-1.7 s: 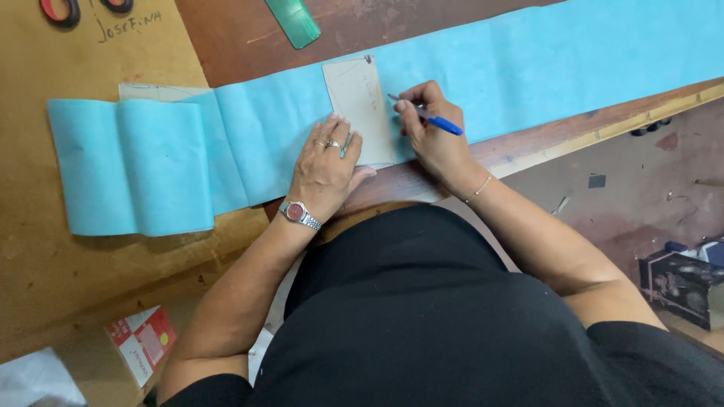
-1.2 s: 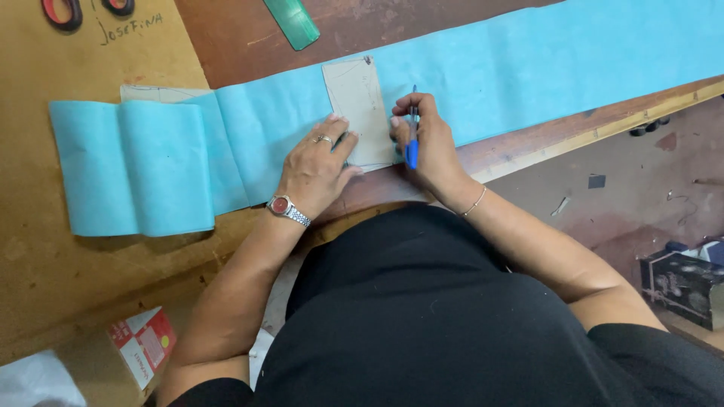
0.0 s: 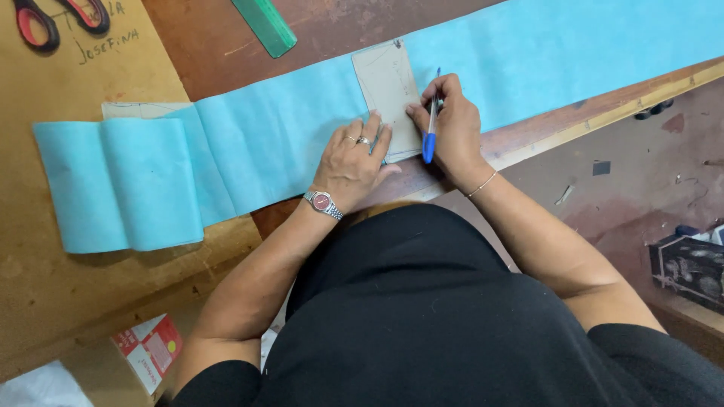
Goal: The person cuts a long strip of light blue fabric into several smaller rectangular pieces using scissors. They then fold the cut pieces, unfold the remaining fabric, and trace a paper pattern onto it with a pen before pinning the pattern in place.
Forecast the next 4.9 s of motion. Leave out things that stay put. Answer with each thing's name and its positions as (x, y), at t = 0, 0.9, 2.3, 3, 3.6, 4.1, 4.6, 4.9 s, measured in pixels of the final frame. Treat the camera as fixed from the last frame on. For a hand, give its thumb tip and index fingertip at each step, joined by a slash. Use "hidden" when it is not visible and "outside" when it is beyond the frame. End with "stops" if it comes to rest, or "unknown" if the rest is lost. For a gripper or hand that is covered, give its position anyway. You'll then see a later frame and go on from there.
blue ballpoint pen: (433, 116) (471, 114) (514, 104) (499, 105) (510, 98) (536, 75) (543, 69) (575, 71)
grey rectangular paper pattern: (388, 101) (448, 80) (448, 80) (448, 80) (454, 68) (489, 63) (489, 69) (480, 70)
left hand: (399, 168)/(387, 127) (398, 158)/(387, 127) (444, 141)/(448, 106) (453, 142)/(448, 106) (451, 146)/(451, 97) (466, 133)/(446, 108) (509, 125)/(512, 81) (514, 122)/(515, 79)
right hand: (411, 109)/(430, 99) (448, 96)/(443, 90) (491, 74)/(486, 69) (486, 89)/(489, 82) (486, 89)/(507, 74) (519, 78)/(534, 54) (533, 72)/(544, 48) (555, 51)/(552, 49)

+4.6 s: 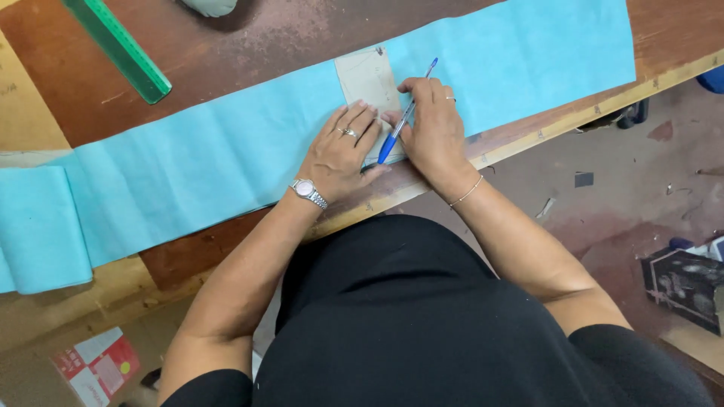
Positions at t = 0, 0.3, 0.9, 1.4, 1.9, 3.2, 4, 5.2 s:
blue ballpoint pen: (407, 112) (439, 113) (419, 127) (433, 109) (483, 97) (479, 100) (488, 102) (459, 109)
grey rectangular paper pattern: (374, 106) (369, 106) (369, 106) (380, 95) (437, 78) (423, 84) stops
left hand: (388, 165)/(380, 123) (389, 163)/(383, 121) (387, 164)/(377, 119) (390, 166)/(377, 107) (410, 142)/(394, 115) (445, 144)/(441, 115) (444, 144)/(442, 112) (450, 143)/(435, 87)
right hand: (398, 114)/(404, 91) (414, 94)/(415, 91) (394, 127)/(414, 108) (410, 114)/(425, 91) (464, 97)/(483, 77) (456, 95)/(471, 81) (470, 77)/(467, 83) (439, 110)/(462, 93)

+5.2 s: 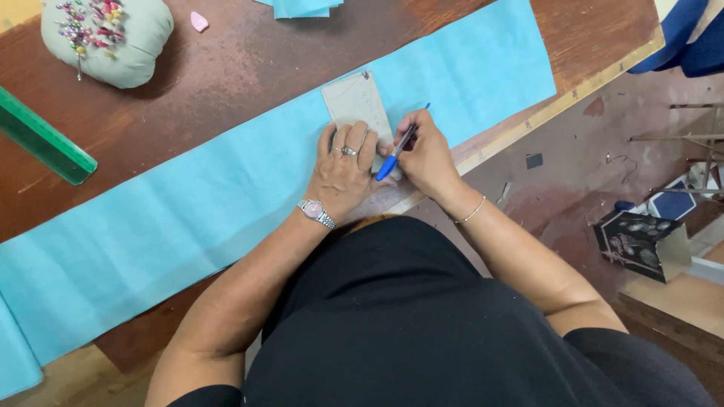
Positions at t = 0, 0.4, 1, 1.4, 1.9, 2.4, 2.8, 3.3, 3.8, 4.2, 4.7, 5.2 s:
blue ballpoint pen: (403, 144) (456, 107) (455, 104) (475, 96) (468, 85) (449, 118) (490, 82) (485, 84) (506, 77) (528, 66) (506, 88) (545, 53)
grey rectangular paper pattern: (361, 125) (412, 97) (411, 101) (411, 99) (411, 99) (411, 99) (463, 71) (457, 75) (456, 75) (456, 75) (456, 75) (519, 42)
left hand: (399, 178)/(375, 130) (395, 178)/(386, 134) (411, 164)/(396, 125) (416, 160)/(405, 122) (427, 161)/(417, 110) (429, 162)/(420, 109) (427, 164)/(422, 111) (443, 137)/(429, 108) (449, 138)/(443, 92) (448, 138)/(444, 93) (449, 138)/(447, 92) (449, 138)/(456, 92)
right hand: (384, 147)/(403, 128) (434, 111)/(458, 92) (434, 112)/(453, 93) (451, 83)/(451, 75) (448, 73)/(441, 75) (427, 125)/(449, 99) (478, 97)/(496, 69) (471, 99)/(485, 71) (485, 91)/(501, 69) (512, 48)/(498, 57) (484, 84)/(505, 70) (546, 60)/(553, 38)

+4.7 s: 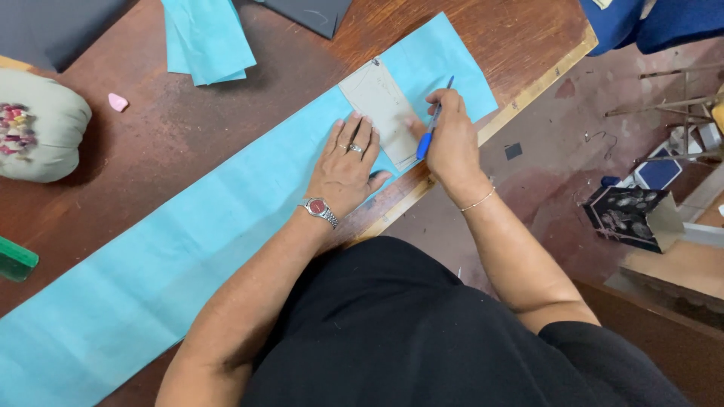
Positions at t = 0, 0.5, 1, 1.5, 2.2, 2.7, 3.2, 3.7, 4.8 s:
blue ballpoint pen: (434, 120) (470, 78) (456, 87) (466, 84) (460, 89) (460, 86) (498, 85) (472, 41) (537, 145)
grey rectangular paper pattern: (384, 112) (442, 71) (419, 75) (433, 79) (426, 81) stops
left hand: (390, 173)/(377, 132) (390, 174)/(385, 132) (391, 174)/(385, 132) (390, 173)/(385, 132) (391, 173)/(386, 132) (406, 163)/(387, 135) (442, 137)/(431, 87) (448, 134)/(439, 70) (450, 131)/(436, 68)
right hand: (413, 119)/(431, 102) (472, 83)/(473, 63) (448, 81)/(459, 70) (453, 83)/(472, 71) (443, 82)/(463, 75) (441, 88)/(463, 73) (478, 63)/(474, 63) (447, 33)/(446, 35) (513, 129)/(513, 130)

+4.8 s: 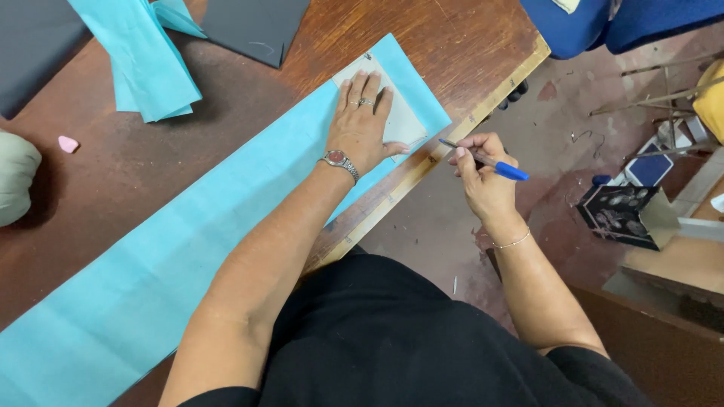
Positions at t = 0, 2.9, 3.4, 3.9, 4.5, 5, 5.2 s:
blue ballpoint pen: (485, 161) outside stops
left hand: (408, 149)/(388, 89) outside outside outside outside outside outside

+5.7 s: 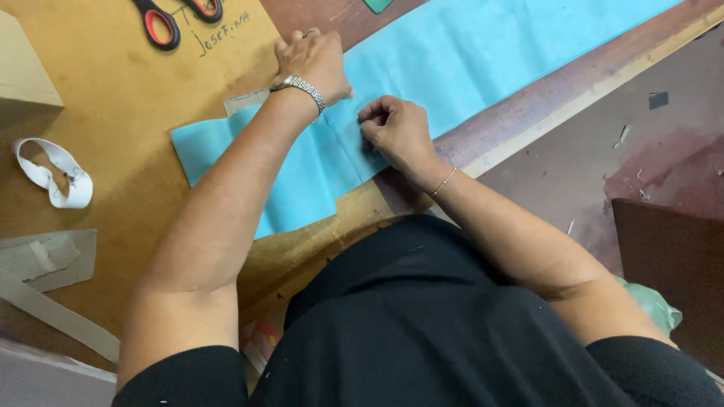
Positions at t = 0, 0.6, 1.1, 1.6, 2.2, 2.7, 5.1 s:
long light blue fabric strip: (469, 51) (469, 52) (471, 53) (484, 46) (481, 48) (500, 30) (515, 27)
left hand: (353, 96)/(334, 64) (327, 82)/(335, 63) (359, 117)/(337, 80) (356, 105)/(343, 71) (345, 96)/(328, 74) (298, 92)/(275, 66) (498, 100)/(500, 45)
right hand: (375, 129)/(361, 123) (375, 131)/(363, 125) (364, 125)/(371, 121) (368, 122)/(386, 125) (423, 114)/(434, 104) (596, 17)/(601, 11) outside

